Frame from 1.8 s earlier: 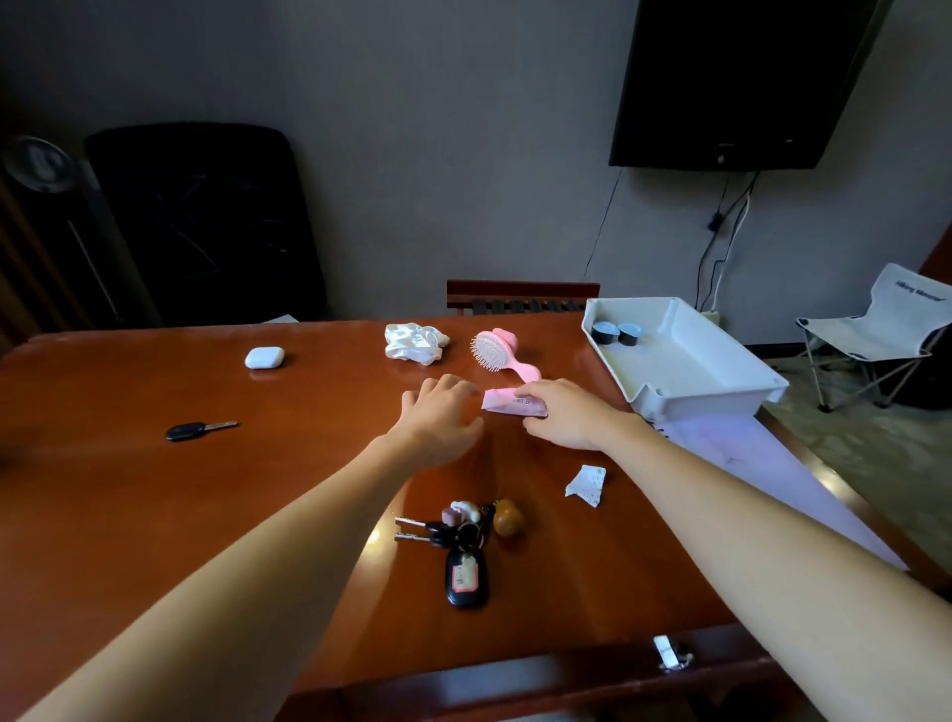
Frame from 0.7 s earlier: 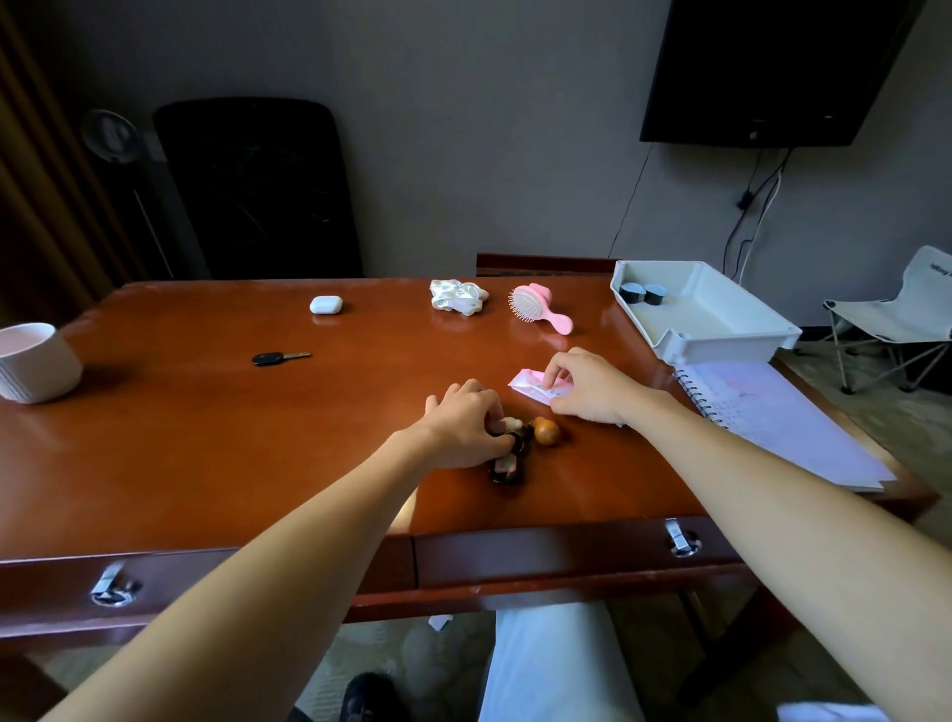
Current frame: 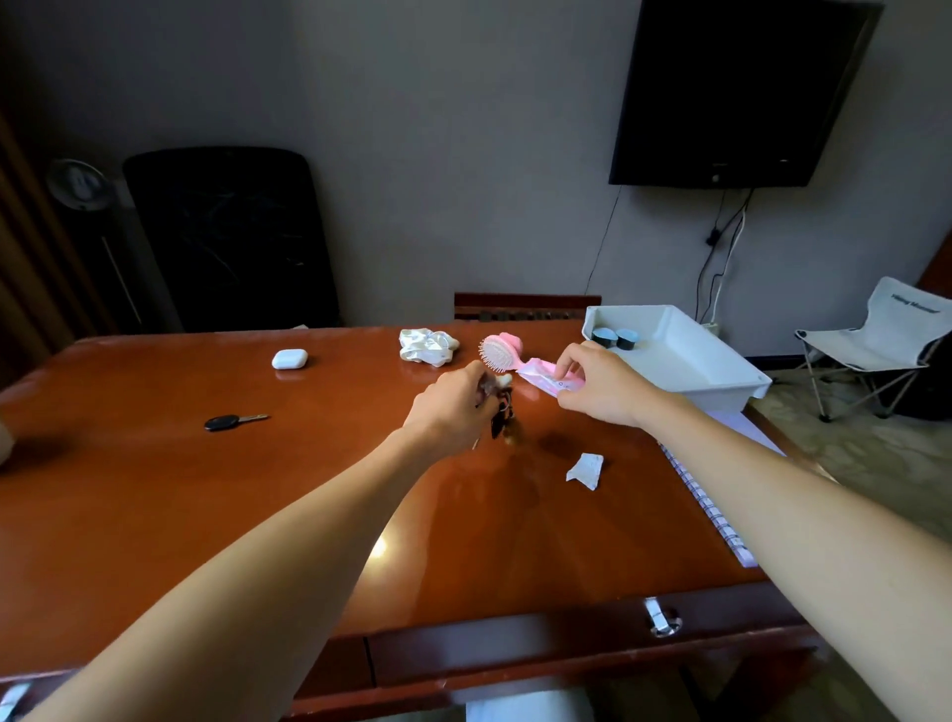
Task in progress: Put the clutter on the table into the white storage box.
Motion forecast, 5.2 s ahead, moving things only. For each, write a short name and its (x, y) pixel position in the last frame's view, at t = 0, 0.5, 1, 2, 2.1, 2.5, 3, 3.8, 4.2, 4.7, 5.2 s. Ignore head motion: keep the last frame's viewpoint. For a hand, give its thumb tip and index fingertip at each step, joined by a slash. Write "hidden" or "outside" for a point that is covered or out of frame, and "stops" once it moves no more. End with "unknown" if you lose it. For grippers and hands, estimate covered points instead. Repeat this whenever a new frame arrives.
small pink packet: (549, 378) (611, 328) (656, 334) (659, 338) stops
key bunch with black fob and charms: (501, 406) (541, 349) (606, 325) (637, 330) (637, 334) (628, 339) (634, 348) (641, 353) stops
left hand: (494, 391)/(489, 385) (540, 328)/(537, 321) (607, 300)/(605, 298) (636, 308)/(629, 314) (638, 314)/(631, 318) (634, 315)/(623, 315) (611, 334)/(614, 322) (571, 345)/(575, 325) (501, 355)/(503, 334) (461, 348)/(463, 330) (444, 355)/(436, 328)
right hand: (560, 397)/(556, 377) (617, 344)/(617, 332) (662, 342)/(665, 332) (655, 337)/(653, 331) (651, 333)/(648, 329) (639, 339)/(635, 339) (641, 344)/(645, 343) (611, 342)/(605, 327) (549, 346)/(544, 326) (500, 353)/(498, 327) (490, 354)/(493, 326)

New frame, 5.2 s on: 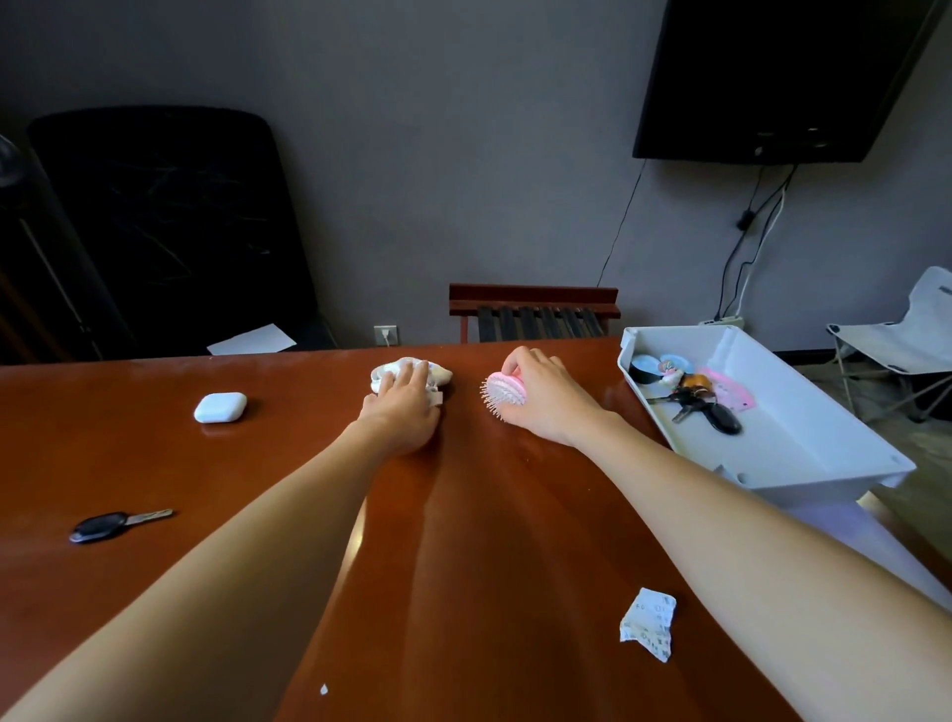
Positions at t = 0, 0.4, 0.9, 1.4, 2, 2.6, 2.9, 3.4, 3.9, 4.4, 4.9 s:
pink hairbrush: (504, 393) (512, 390) (617, 364) (698, 387) (692, 406) (702, 415) stops
white satin scrunchie: (411, 380) (451, 403) (558, 391) (631, 382) (652, 391) (717, 393) (754, 403) (780, 439) (789, 459) stops
left hand: (435, 404)/(424, 363) (454, 406)/(451, 383) (559, 398)/(559, 367) (631, 388)/(631, 356) (651, 399)/(652, 368) (702, 395)/(708, 352) (755, 415)/(756, 365) (744, 437)/(740, 394) (706, 425)/(708, 404) (609, 499)/(610, 467) (534, 593)/(540, 553)
right hand: (498, 407)/(503, 366) (505, 411)/(508, 365) (611, 385)/(617, 343) (695, 403)/(687, 370) (697, 426)/(671, 378) (729, 396)/(722, 363) (753, 404)/(744, 384) (811, 434)/(793, 426) (767, 438)/(740, 425) (700, 494)/(669, 478) (651, 659)/(623, 601)

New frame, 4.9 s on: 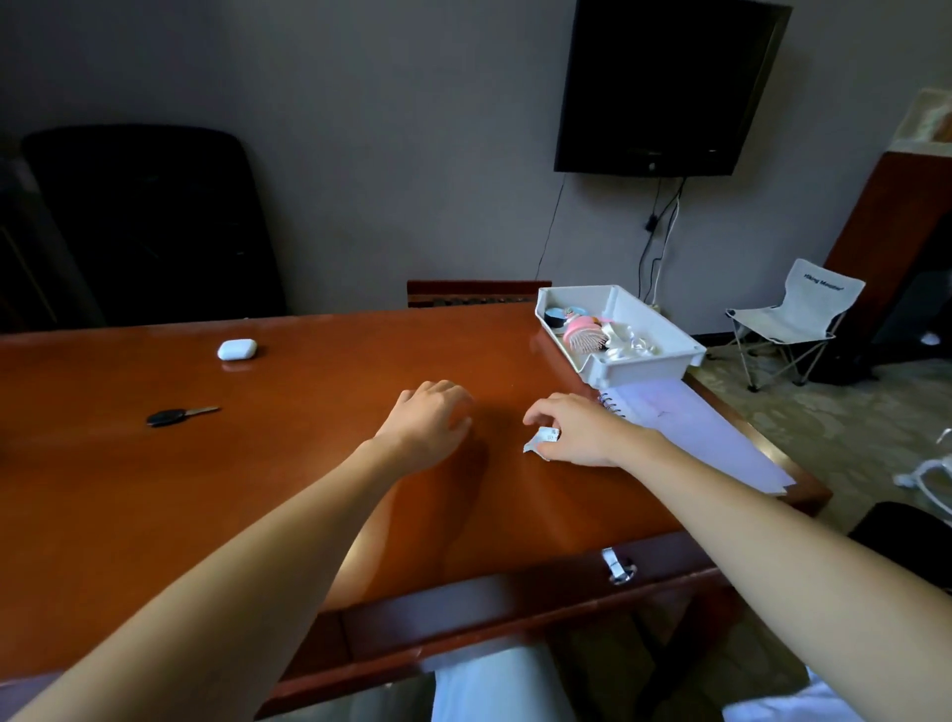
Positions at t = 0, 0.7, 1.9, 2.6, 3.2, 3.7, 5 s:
white paper scrap: (541, 438) (367, 436) (253, 422) stops
single black-headed key: (177, 415) (177, 415) (190, 393) (188, 393) (287, 359) (461, 309) (588, 355)
white earbud case: (236, 350) (236, 350) (234, 349) (270, 381) (362, 359) (522, 312) (604, 362)
left hand: (469, 413)/(473, 398) (302, 428)/(308, 415) (175, 395)/(184, 388) (162, 400)/(187, 390) (274, 358)/(288, 350) (445, 312)/(457, 310) (575, 348)/(580, 345)
right hand: (540, 448)/(525, 425) (367, 428)/(351, 424) (235, 364)/(215, 336) (258, 382)/(244, 369) (357, 373)/(344, 353) (523, 321)/(510, 302) (607, 363)/(607, 356)

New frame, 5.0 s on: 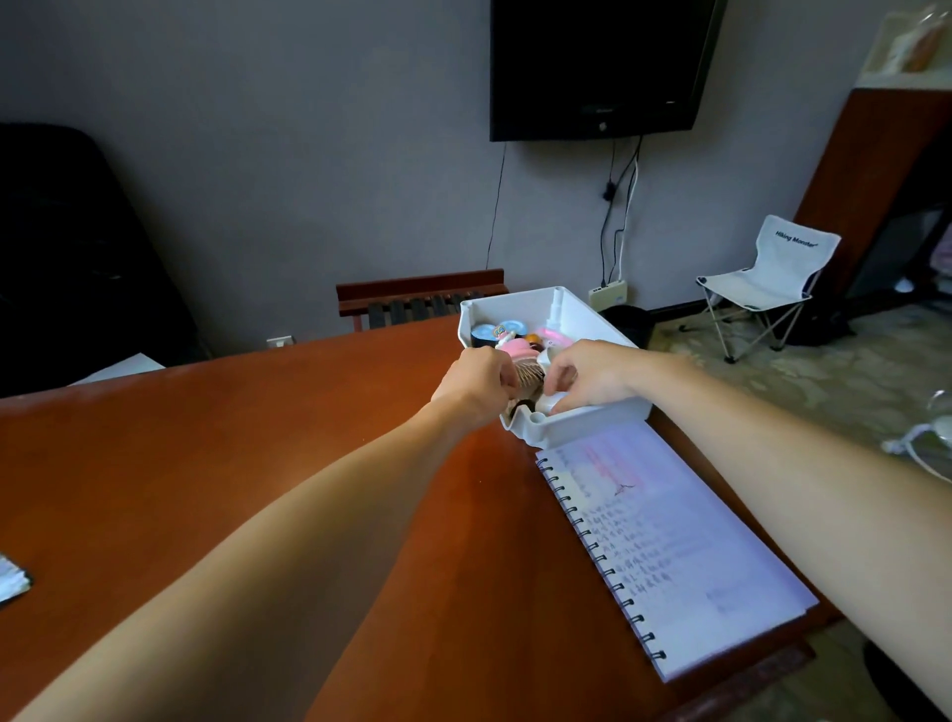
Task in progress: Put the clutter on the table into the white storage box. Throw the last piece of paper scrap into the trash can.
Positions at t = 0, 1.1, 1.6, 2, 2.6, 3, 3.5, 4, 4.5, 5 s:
white paper scrap: (10, 579) (10, 579) (24, 577) outside outside hidden hidden hidden hidden hidden
single black-headed key: (519, 406) hidden (460, 458) (460, 458) hidden hidden hidden hidden hidden hidden
left hand: (505, 392)/(512, 386) (181, 473)/(202, 465) outside outside outside unknown
right hand: (546, 413)/(547, 400) (305, 459)/(286, 445) (41, 600)/(18, 553) outside outside unknown

